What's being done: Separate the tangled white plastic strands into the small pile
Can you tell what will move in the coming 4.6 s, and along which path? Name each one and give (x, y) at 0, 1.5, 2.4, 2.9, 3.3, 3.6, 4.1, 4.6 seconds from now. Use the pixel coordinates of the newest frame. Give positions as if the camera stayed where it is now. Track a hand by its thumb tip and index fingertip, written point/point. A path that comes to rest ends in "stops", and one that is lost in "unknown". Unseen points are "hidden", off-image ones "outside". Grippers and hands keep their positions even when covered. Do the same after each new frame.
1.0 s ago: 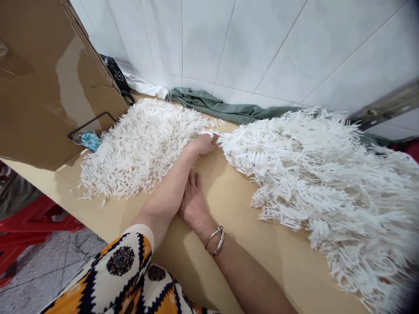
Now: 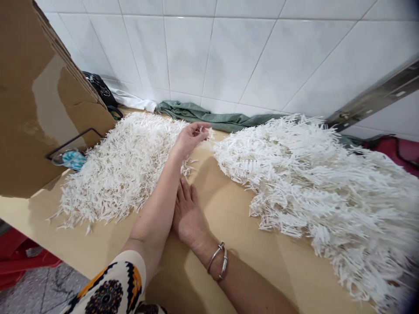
tangled bunch of white plastic strands: (204, 135) (172, 129) (238, 202) (240, 181) (237, 164) (243, 165) (248, 165) (251, 185)
left hand: (208, 134)/(211, 127) (166, 56)/(168, 23) (292, 171)/(286, 107) (269, 138)/(240, 116) (264, 129)/(234, 134) (279, 118)/(244, 127) (288, 135)/(252, 138) (326, 165)/(264, 156)
right hand: (174, 204)/(170, 185) (227, 168)/(235, 151) (294, 169)/(254, 146) (250, 154)/(249, 159) (241, 140)/(243, 150) (253, 142)/(252, 142) (276, 129)/(286, 135) (290, 117)/(298, 126)

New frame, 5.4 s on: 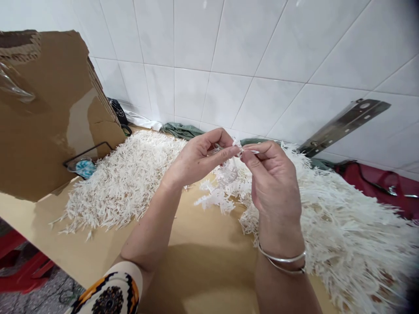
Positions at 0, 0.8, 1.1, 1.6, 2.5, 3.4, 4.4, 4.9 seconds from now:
tangled bunch of white plastic strands: (224, 177) (222, 184) (221, 185) (239, 196) (228, 185) (225, 178) (231, 181) (235, 189)
left hand: (250, 153)/(230, 156) (249, 164)/(234, 167) (252, 164)/(241, 168) (262, 158)/(245, 167) (249, 158)/(242, 166) (248, 152)/(236, 147) (262, 165)/(249, 160) (271, 194)/(254, 181)
right hand: (240, 150)/(242, 153) (254, 147)/(242, 146) (250, 145)/(259, 150) (261, 141)/(260, 142) (247, 148)/(251, 155) (258, 146)/(239, 146) (263, 147)/(268, 145) (277, 141)/(281, 149)

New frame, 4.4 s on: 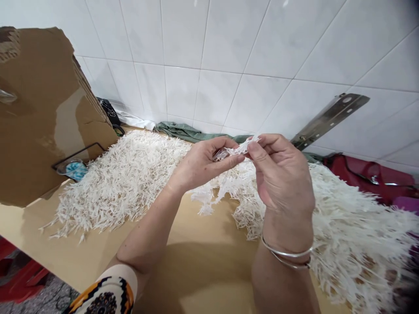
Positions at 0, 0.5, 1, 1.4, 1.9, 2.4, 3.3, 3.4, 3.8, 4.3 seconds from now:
tangled bunch of white plastic strands: (221, 177) (225, 185) (212, 187) (214, 184) (231, 190) (206, 180) (217, 199) (216, 196) (209, 187) (212, 195)
left hand: (249, 160)/(238, 156) (256, 187)/(242, 176) (247, 170)/(232, 165) (248, 161)/(229, 164) (259, 184)/(240, 185) (242, 164)/(225, 170) (257, 180)/(245, 192) (252, 174)/(241, 186) (243, 166)/(237, 177) (249, 176)/(241, 188)
right hand: (249, 142)/(254, 141) (264, 136)/(268, 145) (264, 134)/(238, 143) (243, 144)/(250, 146) (262, 138)/(267, 144) (230, 146)/(229, 145) (246, 144)/(249, 145) (240, 146)/(243, 145) (236, 155)/(235, 156) (254, 144)/(254, 147)

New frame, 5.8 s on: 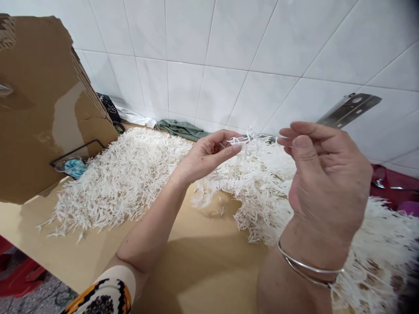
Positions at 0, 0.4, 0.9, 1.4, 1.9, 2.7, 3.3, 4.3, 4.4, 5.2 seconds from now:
tangled bunch of white plastic strands: (219, 173) (223, 174) (220, 177) (215, 179) (213, 179) (214, 176) (210, 185) (205, 172) (205, 172) (212, 182)
left hand: (246, 146)/(245, 143) (254, 148)/(238, 149) (255, 159)/(236, 168) (245, 144)/(239, 159) (247, 151)/(233, 167) (240, 145)/(233, 161) (247, 161)/(233, 169) (237, 148)/(207, 152) (237, 151)/(210, 154) (245, 150)/(236, 153)
right hand: (287, 139)/(292, 127) (252, 150)/(260, 148) (255, 140)/(255, 148) (237, 153)/(233, 152) (244, 144)/(244, 151) (263, 136)/(238, 140) (248, 144)/(246, 150) (250, 146)/(245, 141) (254, 146)/(252, 135) (251, 148)/(253, 144)

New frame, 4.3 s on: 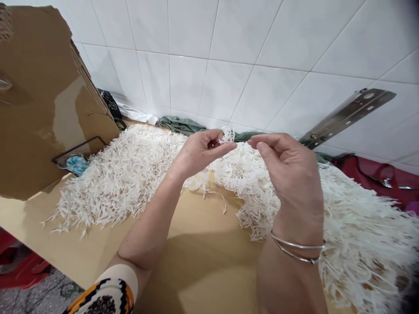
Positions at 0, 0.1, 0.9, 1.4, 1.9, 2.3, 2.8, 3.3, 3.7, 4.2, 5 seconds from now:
tangled bunch of white plastic strands: (208, 170) (208, 170) (216, 180) (210, 185) (213, 195) (215, 182) (204, 178) (207, 180) (211, 181) (229, 182) (208, 184)
left hand: (243, 146)/(211, 150) (243, 149)/(214, 151) (251, 148)/(242, 151) (259, 157)/(247, 164) (258, 175)/(248, 179) (251, 153)/(241, 158) (247, 151)/(231, 157) (255, 152)/(239, 157) (254, 155)/(237, 163) (266, 170)/(248, 176) (252, 151)/(233, 158)
right hand: (255, 144)/(251, 139) (260, 143)/(258, 132) (257, 145)/(259, 141) (249, 143)/(254, 146) (262, 139)/(261, 142) (266, 137)/(267, 134) (246, 144)/(245, 144) (246, 146)/(248, 139) (251, 148)/(252, 150) (256, 142)/(263, 147) (246, 146)/(251, 148)

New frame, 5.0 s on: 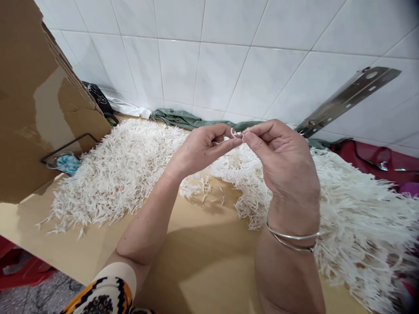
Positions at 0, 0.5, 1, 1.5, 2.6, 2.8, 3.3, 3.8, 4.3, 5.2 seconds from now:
tangled bunch of white plastic strands: (203, 177) (209, 180) (204, 173) (204, 174) (205, 168) (205, 168) (209, 167) (226, 158) (234, 156) (235, 154)
left hand: (248, 140)/(229, 149) (263, 153)/(244, 159) (245, 127)/(234, 147) (244, 126)/(230, 151) (238, 130)/(249, 115) (237, 127)/(246, 104) (219, 110)/(216, 84) (212, 105)/(205, 94) (232, 137)/(230, 131) (245, 135)/(228, 137)
right hand: (242, 135)/(247, 137) (263, 123)/(269, 132) (238, 140)/(240, 120) (237, 139)/(240, 131) (254, 124)/(244, 123) (251, 125)/(236, 126) (204, 157)/(206, 149) (224, 139)/(223, 143) (240, 128)/(240, 136) (247, 132)/(252, 133)

